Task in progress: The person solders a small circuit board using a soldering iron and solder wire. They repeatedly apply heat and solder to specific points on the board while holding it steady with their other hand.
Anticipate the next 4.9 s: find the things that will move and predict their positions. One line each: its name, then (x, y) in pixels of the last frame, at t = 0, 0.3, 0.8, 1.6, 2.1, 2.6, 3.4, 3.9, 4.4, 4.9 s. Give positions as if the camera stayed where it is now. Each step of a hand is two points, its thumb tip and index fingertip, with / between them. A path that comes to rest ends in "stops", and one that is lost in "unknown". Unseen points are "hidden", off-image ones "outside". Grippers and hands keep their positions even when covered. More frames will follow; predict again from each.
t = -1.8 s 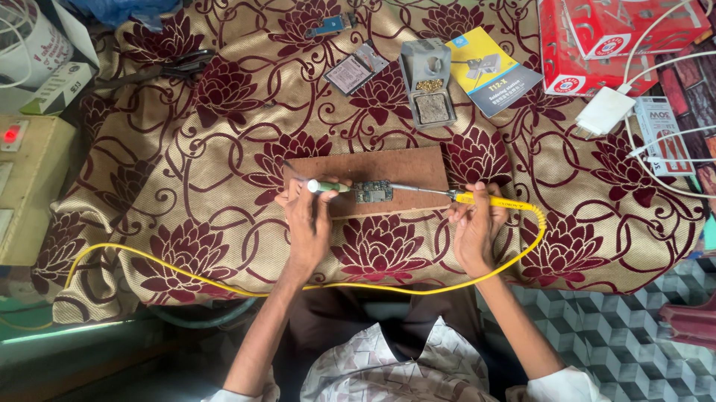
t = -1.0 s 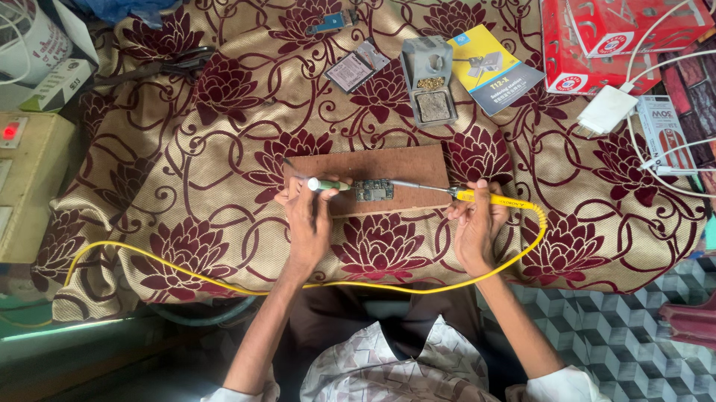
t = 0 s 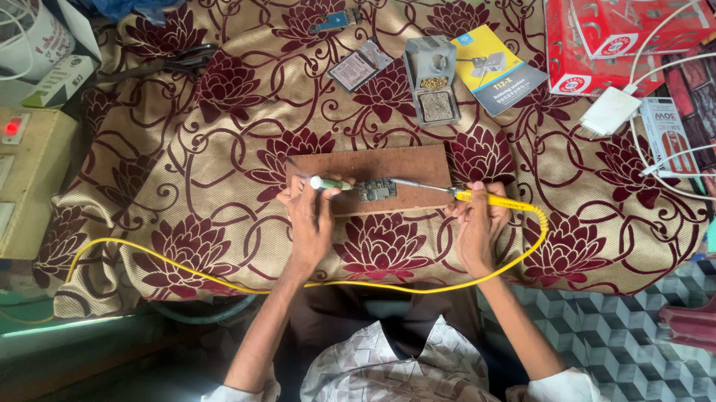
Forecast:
green solder wire tube with white cap: (327, 183) (326, 183) (327, 184) (350, 207) (351, 220) (349, 198) (343, 193) stops
left hand: (334, 180)/(343, 178) (332, 183)/(341, 179) (331, 184)/(339, 177) (349, 200)/(369, 181) (350, 194)/(367, 187) (346, 197)/(363, 181) (340, 199)/(358, 186) stops
right hand: (478, 182)/(469, 188) (478, 185)/(471, 194) (481, 185)/(476, 196) (481, 184)/(472, 195) (497, 183)/(479, 188) (480, 179)/(469, 189) (493, 186)/(485, 191) (488, 186)/(483, 193) (499, 187)/(489, 193) (494, 188)/(492, 186)

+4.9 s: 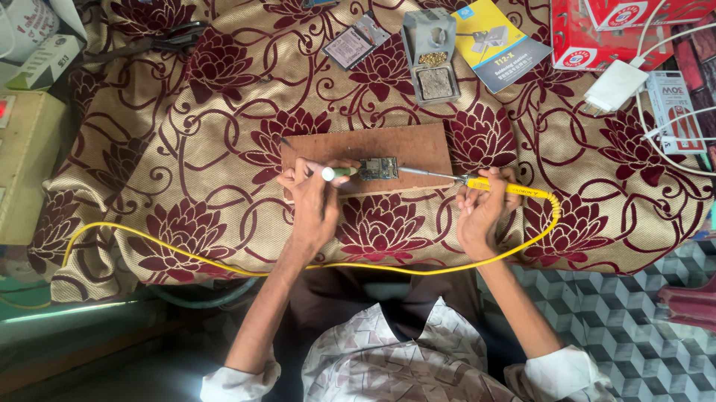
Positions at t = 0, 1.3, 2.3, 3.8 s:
yellow soldering iron: (479, 183) (468, 167) (477, 171) (472, 181)
green solder wire tube with white cap: (337, 173) (336, 173) (331, 168) (325, 165)
right hand: (494, 167)/(493, 165) (463, 148)/(468, 171) (475, 170)/(476, 162) (487, 163)/(478, 176)

